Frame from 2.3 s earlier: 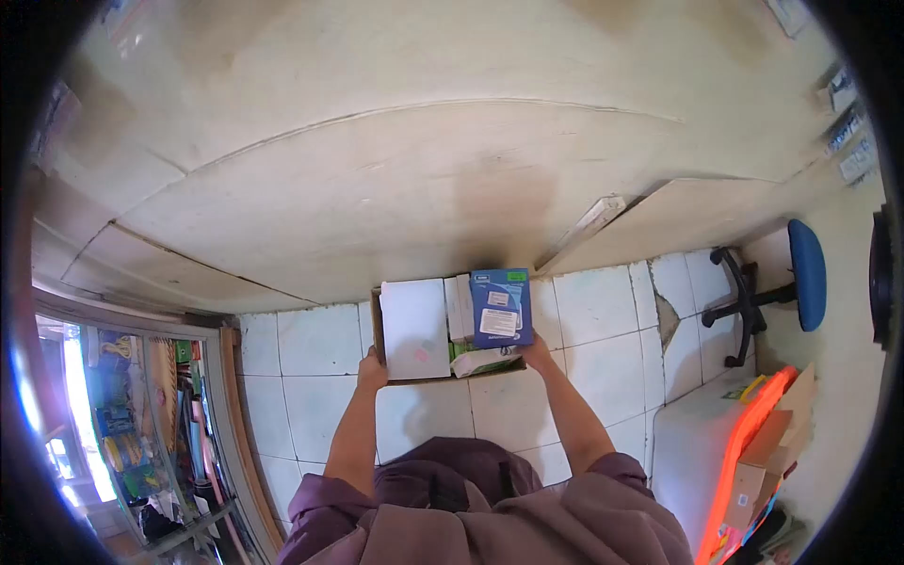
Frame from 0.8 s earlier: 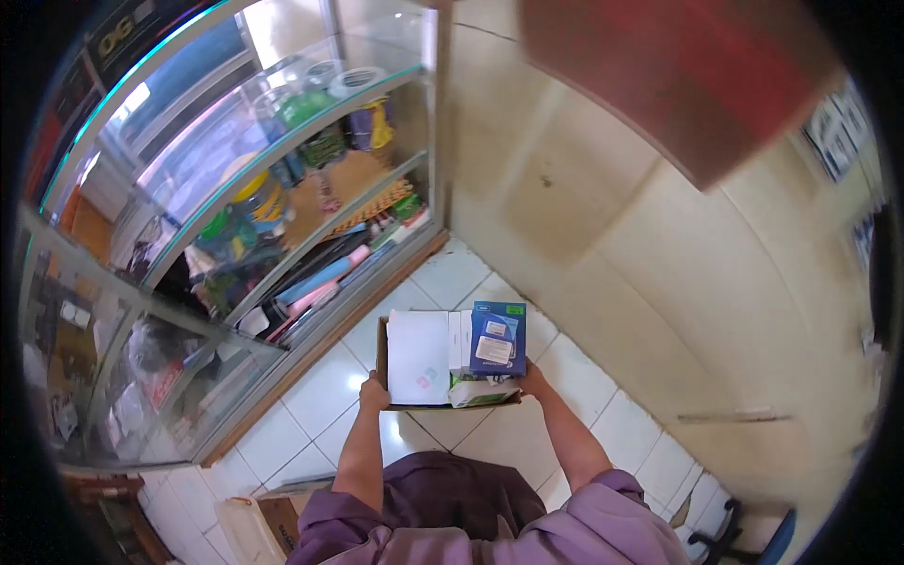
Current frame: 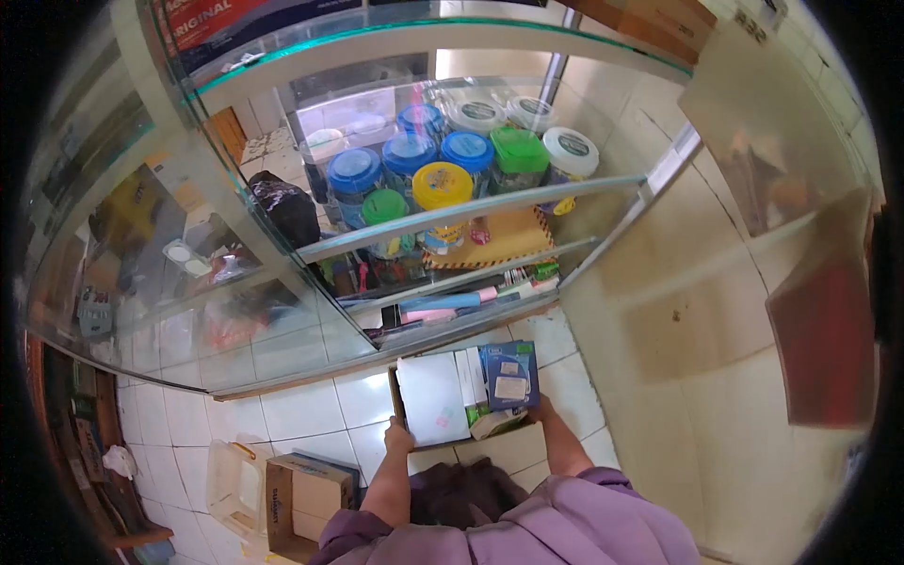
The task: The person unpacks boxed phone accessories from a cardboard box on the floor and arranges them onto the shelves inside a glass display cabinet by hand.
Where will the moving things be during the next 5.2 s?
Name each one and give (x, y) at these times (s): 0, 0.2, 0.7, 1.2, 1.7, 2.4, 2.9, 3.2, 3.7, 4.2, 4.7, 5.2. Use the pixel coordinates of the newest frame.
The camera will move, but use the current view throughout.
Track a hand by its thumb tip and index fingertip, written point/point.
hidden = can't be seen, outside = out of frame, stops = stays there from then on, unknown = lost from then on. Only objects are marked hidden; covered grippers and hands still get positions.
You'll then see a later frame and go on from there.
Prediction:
cardboard box filled with packages: (460, 398) (464, 399) (466, 402) (466, 396) (451, 375) stops
stack of blue boxes with a green sticker: (510, 376) (513, 378) (513, 381) (513, 377) (504, 354) (504, 363) (515, 370) (529, 353) (537, 186) (531, 138) (539, 94) (547, 81)
left hand: (407, 436)/(393, 420) (408, 433)/(392, 418) (415, 440)/(384, 413) (411, 442)/(391, 414) (403, 455)/(398, 449) (502, 413)/(486, 382) (514, 431)/(510, 408) (528, 436)/(525, 410) (539, 273)/(529, 238) (514, 185)/(510, 122) (540, 116)/(524, 77) (545, 100)/(537, 70)
right hand: (517, 412)/(519, 394) (521, 413)/(519, 396) (523, 411)/(515, 401) (521, 408)/(517, 397) (537, 430)/(534, 423) (535, 414)/(545, 382) (546, 420)/(555, 389) (566, 416)/(579, 382) (588, 260)/(601, 209) (578, 181)/(578, 144) (571, 123)/(564, 89) (584, 106)/(568, 77)

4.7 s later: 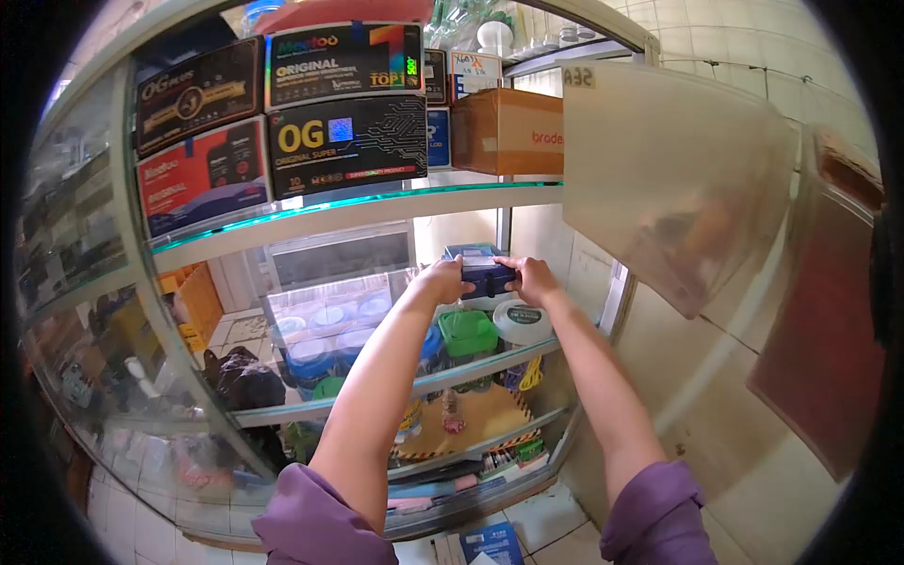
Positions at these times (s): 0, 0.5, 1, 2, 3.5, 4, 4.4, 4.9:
stack of blue boxes with a green sticker: (479, 270) (489, 255) (491, 253) (492, 253) (499, 266) stops
left hand: (474, 290)/(458, 255) (484, 274)/(474, 246) (493, 284)/(476, 274) (492, 278)/(471, 254) outside outside/(466, 564) outside outside
right hand: (508, 289)/(493, 257) (527, 270)/(507, 245) (521, 266)/(523, 252) (522, 272)/(525, 260) outside outside outside/(521, 564) outside

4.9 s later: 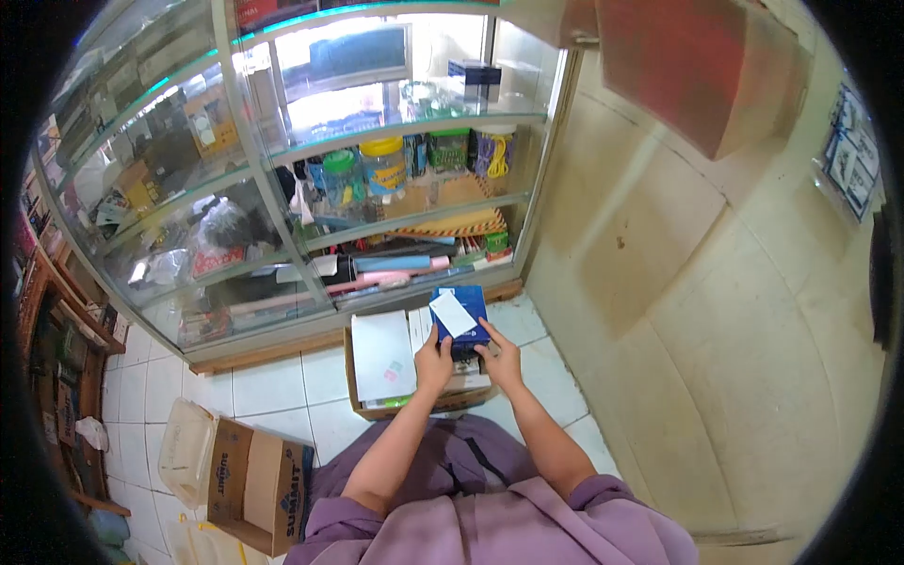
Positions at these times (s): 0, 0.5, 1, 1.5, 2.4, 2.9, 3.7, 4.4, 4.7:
stack of blue boxes with a slanted white label: (460, 318) (477, 141) (474, 52) (474, 58) stops
left hand: (446, 337)/(431, 322) (457, 144)/(439, 138) (468, 53)/(461, 60) (474, 57)/(462, 64) (467, 78)/(458, 64) (461, 77)/(452, 56) (461, 70)/(443, 46) (466, 81)/(455, 56) (466, 92)/(461, 82)
right hand: (478, 350)/(482, 320) (499, 175)/(504, 139) (492, 70)/(494, 49) (496, 67)/(496, 52) (500, 73)/(500, 58) (508, 67)/(500, 55) (506, 68)/(501, 51) (499, 75)/(490, 69) (503, 79)/(501, 75)

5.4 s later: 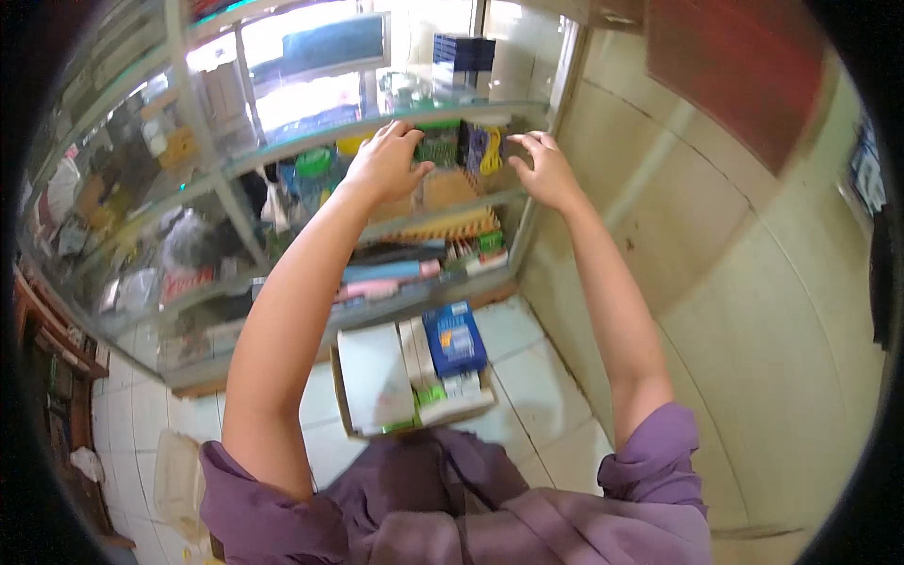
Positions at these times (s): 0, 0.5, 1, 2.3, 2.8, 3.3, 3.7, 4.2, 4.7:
stack of blue battery boxes with an orange picture: (455, 339) (455, 339) (455, 338) (474, 41) (478, 34) (474, 34) (469, 32) (468, 29) (466, 25)
left hand: (429, 167)/(417, 130) (428, 367)/(416, 343) (450, 380)/(432, 351) (467, 55)/(448, 40) (466, 27)/(456, 28) (456, 43)/(454, 26) (455, 59)/(447, 27) stops
right hand: (515, 156)/(512, 141) (492, 369)/(493, 350) (477, 370)/(482, 336) (499, 65)/(512, 37) (494, 36)/(499, 20) (490, 44)/(491, 35) (486, 50)/(485, 34) (491, 35)/(485, 20) (492, 29)/(486, 22)

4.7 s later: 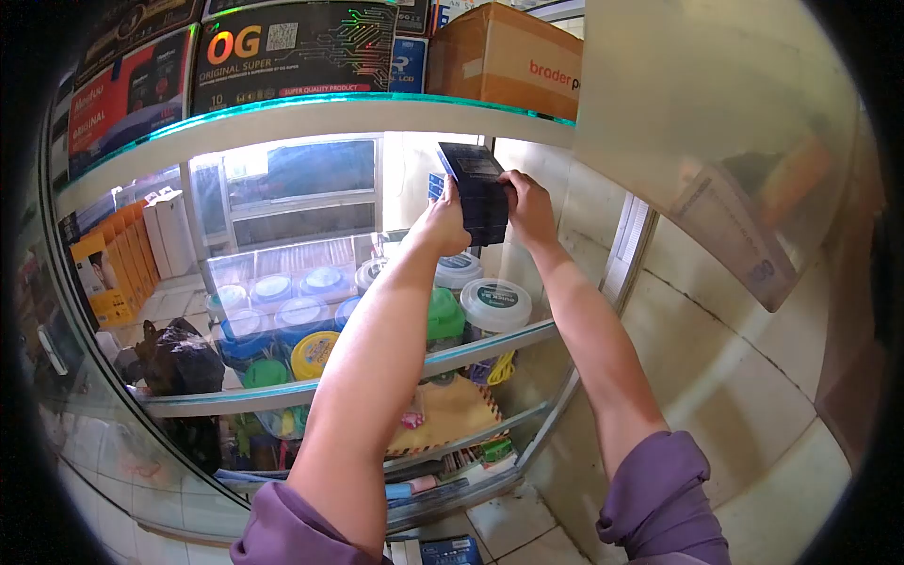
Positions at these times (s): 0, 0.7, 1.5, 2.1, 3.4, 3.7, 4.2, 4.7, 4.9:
stack of blue battery boxes with a grey label: (451, 552) (451, 552) (451, 552) (451, 552) (460, 550) (463, 549) (472, 541) (472, 547) (471, 538)
left hand: (461, 235)/(441, 177) (435, 235)/(447, 178) (458, 314)/(434, 299) outside outside outside outside outside outside
right hand: (510, 188)/(502, 177) (498, 201)/(486, 177) (490, 294)/(498, 244) outside outside outside outside outside outside

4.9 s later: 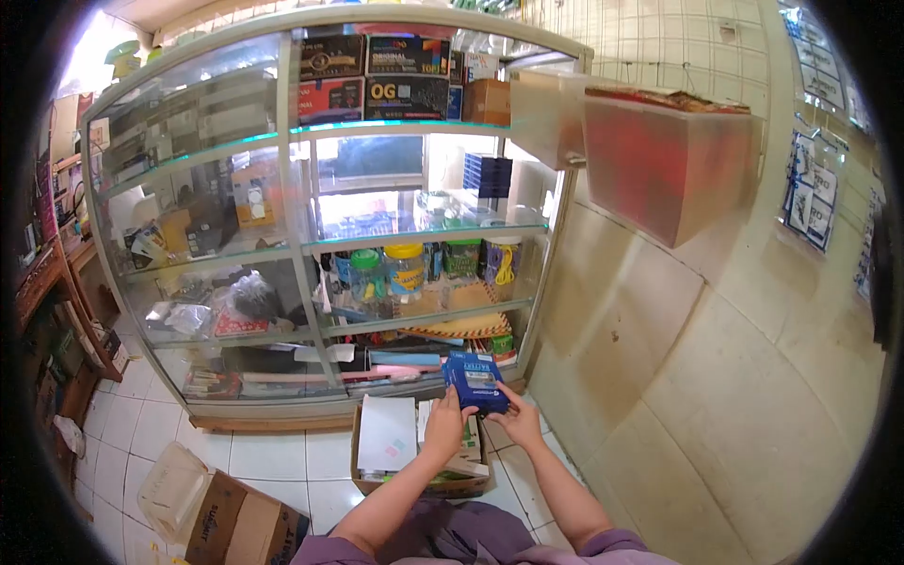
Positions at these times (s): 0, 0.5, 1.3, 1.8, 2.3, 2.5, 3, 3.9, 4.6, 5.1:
stack of blue battery boxes with a grey label: (476, 383) (475, 251) (493, 151) (495, 154) (490, 152) stops
left hand: (474, 410)/(450, 386) (470, 276)/(447, 254) (483, 149)/(479, 146) (481, 157)/(478, 152) (482, 161)/(476, 151) (488, 160)/(477, 154) (482, 157)/(477, 155) (495, 175)/(474, 149) stops
right hand: (488, 418)/(499, 383) (497, 283)/(499, 248) (507, 158)/(510, 145) (509, 150)/(512, 142) (504, 158)/(512, 141) (508, 158)/(514, 141) (507, 158)/(511, 141) (507, 165)/(507, 149) stops

